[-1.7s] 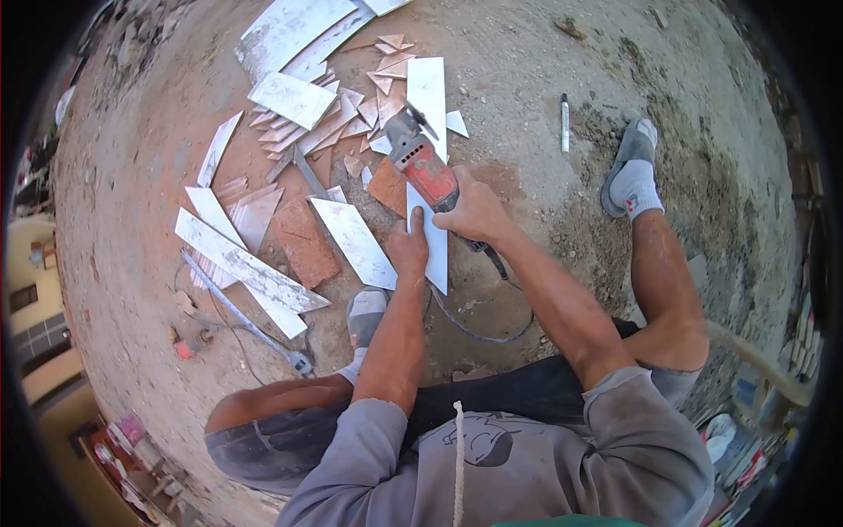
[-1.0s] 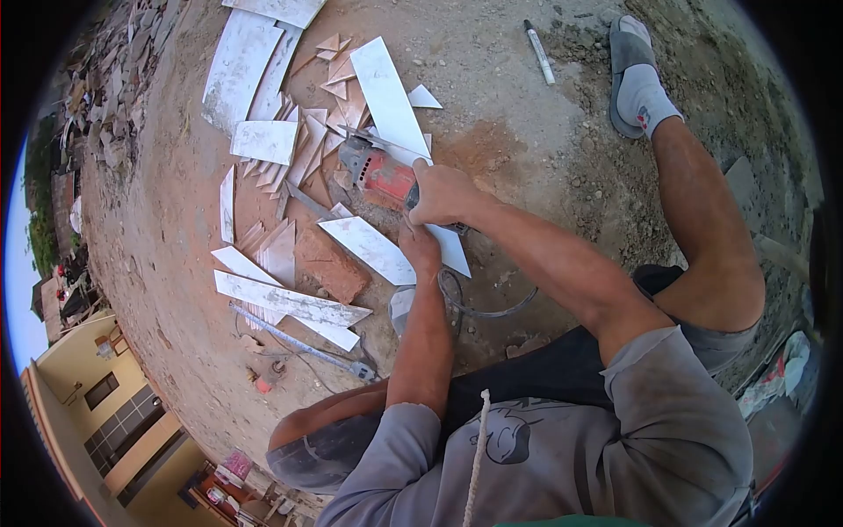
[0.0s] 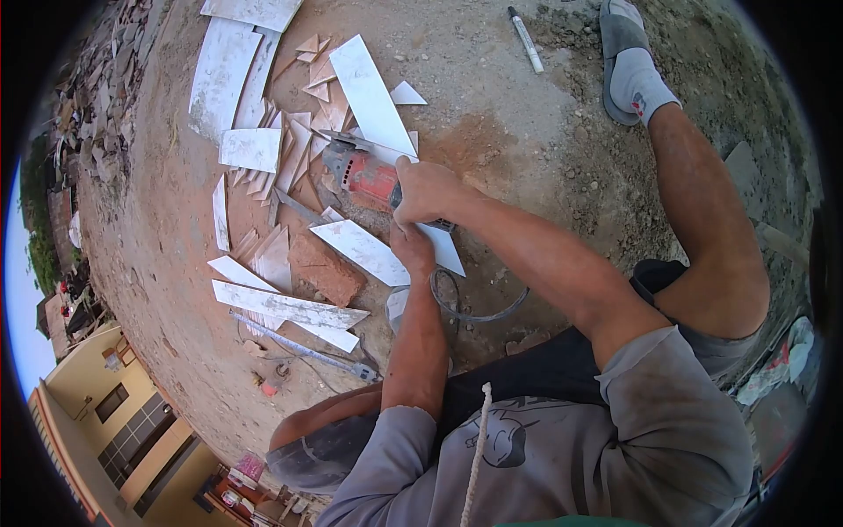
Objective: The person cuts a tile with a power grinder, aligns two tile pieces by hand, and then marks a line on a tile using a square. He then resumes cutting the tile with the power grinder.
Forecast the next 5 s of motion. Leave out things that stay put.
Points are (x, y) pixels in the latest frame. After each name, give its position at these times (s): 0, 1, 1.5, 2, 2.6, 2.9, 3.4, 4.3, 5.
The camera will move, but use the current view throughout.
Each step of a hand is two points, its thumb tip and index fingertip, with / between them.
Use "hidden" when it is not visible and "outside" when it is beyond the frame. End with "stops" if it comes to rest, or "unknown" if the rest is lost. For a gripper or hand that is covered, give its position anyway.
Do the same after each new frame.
red angle grinder: (369, 179) (371, 178) (373, 178) (376, 179) (378, 177) (382, 180) (385, 180) (387, 181) (400, 187)
right hand: (410, 219)/(412, 176) (412, 215)/(415, 177) (413, 216)/(417, 176) (416, 216)/(421, 178) (417, 214)/(424, 178) (419, 215)/(427, 181) (423, 220)/(430, 183) (424, 214)/(433, 183) (438, 218)/(442, 187)

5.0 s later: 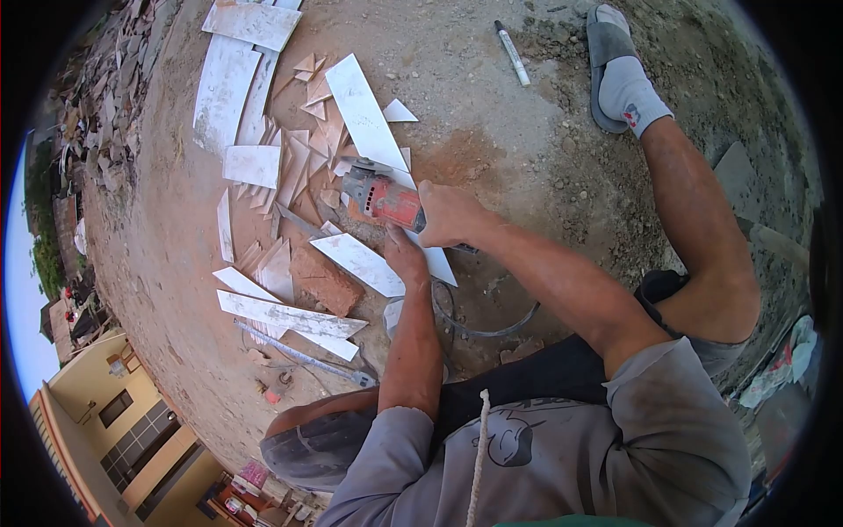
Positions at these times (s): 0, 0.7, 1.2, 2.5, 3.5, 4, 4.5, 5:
red angle grinder: (391, 203) (401, 206) (404, 208) (418, 214) (432, 218) (437, 219) (439, 218) (430, 216)
right hand: (428, 232)/(432, 202) (441, 238)/(444, 203) (448, 239)/(450, 205) (461, 242)/(459, 209) (473, 254)/(471, 217) (477, 257)/(477, 218) (481, 254)/(478, 219) (472, 251)/(471, 218)

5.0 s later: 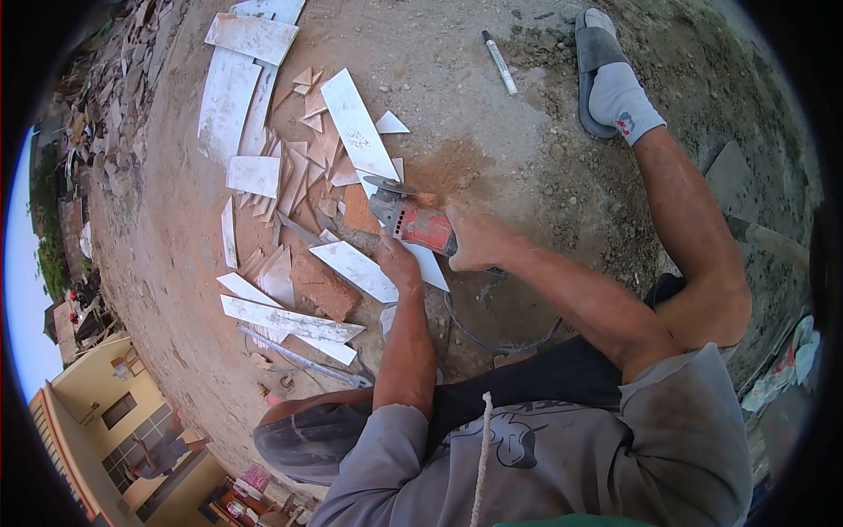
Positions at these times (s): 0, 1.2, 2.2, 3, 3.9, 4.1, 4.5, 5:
red angle grinder: (419, 224) (404, 219) (410, 219) (407, 224) (351, 192) (354, 194) (351, 208) (351, 207)
white angled tile piece: (425, 262) (424, 261) (383, 245) (381, 255) (260, 348) (219, 389) (235, 447) (346, 447)
left hand: (384, 232)/(396, 231) (385, 233)/(396, 230) (435, 236)/(379, 233) (431, 239)/(374, 238) (313, 296)/(300, 309) (257, 337)/(248, 344) (263, 418)/(255, 425) (371, 426)/(371, 441)
right hand: (460, 257)/(459, 225) (442, 251)/(442, 217) (444, 254)/(449, 219) (441, 257)/(444, 220) (373, 232)/(373, 203) (374, 229)/(375, 203) (371, 238)/(377, 218) (377, 235)/(391, 223)

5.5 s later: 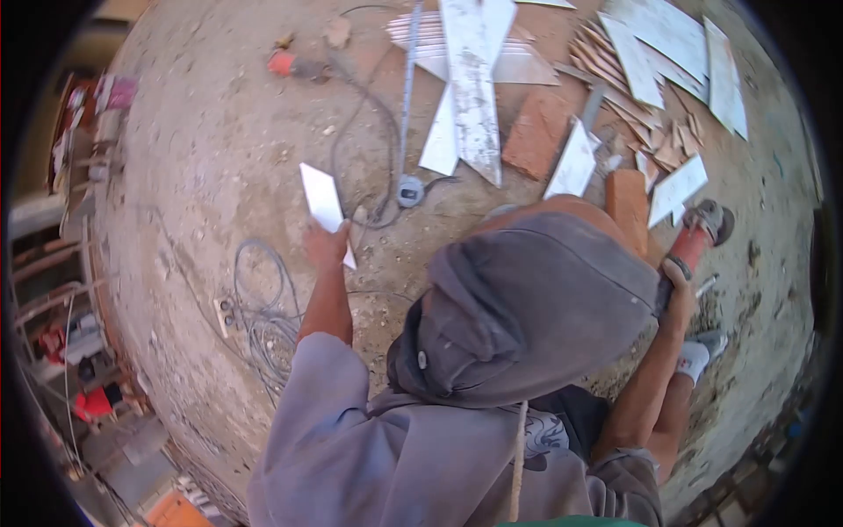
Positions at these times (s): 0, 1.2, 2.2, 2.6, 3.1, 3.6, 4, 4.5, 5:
red angle grinder: (689, 246) (711, 283) (721, 292) (720, 293) (725, 298) (720, 294) (721, 293) (718, 288) (715, 279)
white angled tile piece: (323, 202) (388, 198) stops
white trapezoid tile piece: (572, 165) (574, 174) (686, 185) (691, 184) (685, 183) (660, 193) (656, 193) (640, 195) (639, 195)
left hand: (347, 225)/(310, 219) (581, 212)/(579, 153) (679, 209)/(693, 167) (680, 215)/(694, 171) (678, 204)/(693, 163) (640, 214)/(664, 174) (635, 218)/(656, 174) (611, 203)/(596, 182) (600, 233)/(584, 219)
right hand: (670, 263)/(668, 263) (695, 288)/(696, 284) (711, 295)/(708, 295) (711, 296)/(709, 296) (716, 298)/(713, 298) (706, 297)/(708, 297) (706, 296)/(708, 296) (702, 291)/(704, 289) (698, 285)/(702, 281)

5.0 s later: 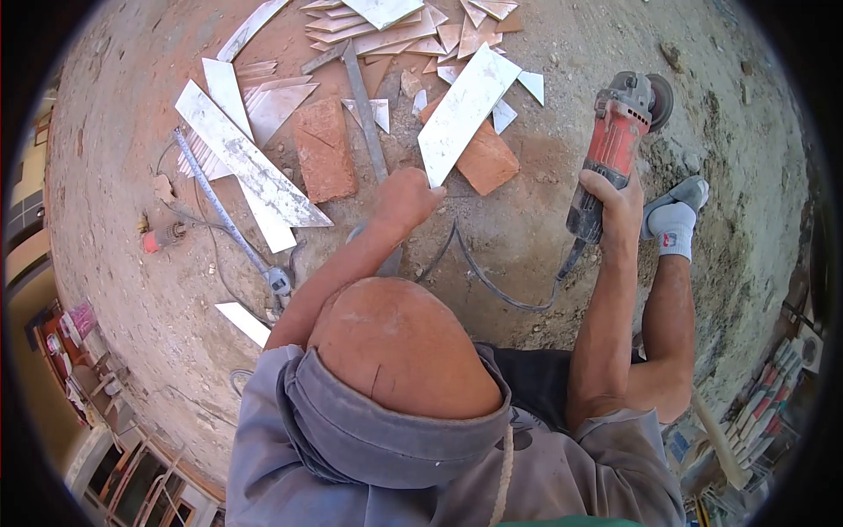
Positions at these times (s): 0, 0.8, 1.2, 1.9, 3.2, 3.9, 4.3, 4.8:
red angle grinder: (614, 145) (620, 145) (627, 149) (617, 146) (605, 145) (603, 143) (626, 151) (646, 153)
white tile strip with one square end: (499, 75) (507, 79) (511, 75) (507, 75) (494, 75) (502, 76) (510, 69) (534, 17)
white trapezoid tile piece: (461, 116) (461, 109) (464, 110) (462, 111) (458, 106) (470, 98) (478, 95) (508, 36)
left hand: (443, 193)/(420, 191) (444, 194)/(423, 195) (442, 189)/(418, 190) (441, 190)/(419, 191) (450, 169)/(408, 119) (453, 157)/(437, 103) (478, 148)/(450, 101) (519, 77)/(485, 41)
right hand: (587, 174)/(600, 157) (594, 175)/(609, 160) (601, 174)/(612, 161) (590, 173)/(601, 160) (577, 173)/(590, 151) (577, 174)/(591, 156) (600, 176)/(612, 159) (623, 171)/(631, 159)

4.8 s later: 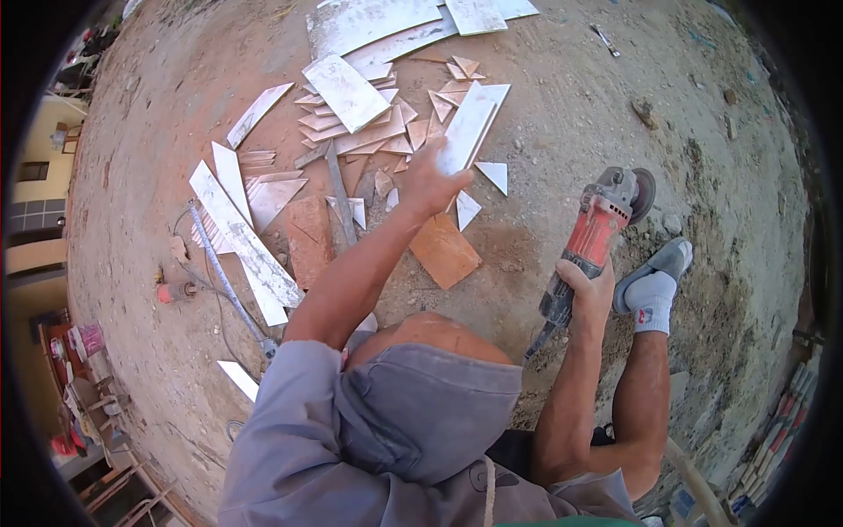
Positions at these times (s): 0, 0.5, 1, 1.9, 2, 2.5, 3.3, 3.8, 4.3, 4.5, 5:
red angle grinder: (593, 237) (601, 235) (545, 231) (499, 237) (502, 236) (540, 236) (561, 247) (540, 248) (523, 264) (524, 270) (531, 270)
white tile strip with one square end: (487, 108) (495, 125) (495, 125) (495, 125) (495, 125) (495, 125) (495, 125) (495, 125) (495, 125) (495, 125) hidden
white trapezoid tile piece: (464, 132) (492, 114) (256, 219) (247, 246) (241, 246) (288, 245) (445, 202) (421, 222) (426, 222) (416, 231) (411, 241)
long dirty white tile strip: (242, 237) (242, 237) (242, 237) (242, 237) (222, 210) (284, 186) (475, 166) (448, 188) (454, 190) (447, 198) (444, 203)
left hand: (470, 175)/(442, 140) (491, 157)/(462, 120) (289, 253)/(248, 245) (277, 260)/(234, 261) (272, 260)/(234, 260) (312, 291)/(271, 263) (431, 253)/(412, 198) (403, 269)/(377, 225) (402, 272)/(386, 230) (393, 283)/(376, 240) (390, 304)/(366, 273)
right hand: (563, 262)/(581, 245) (571, 258)/(587, 245) (518, 257)/(537, 238) (470, 275)/(496, 248) (475, 273)/(500, 247) (508, 274)/(532, 250) (528, 282)/(553, 254) (508, 286)/(534, 260) (488, 305)/(517, 279) (492, 308)/(521, 281) (495, 309)/(522, 279)

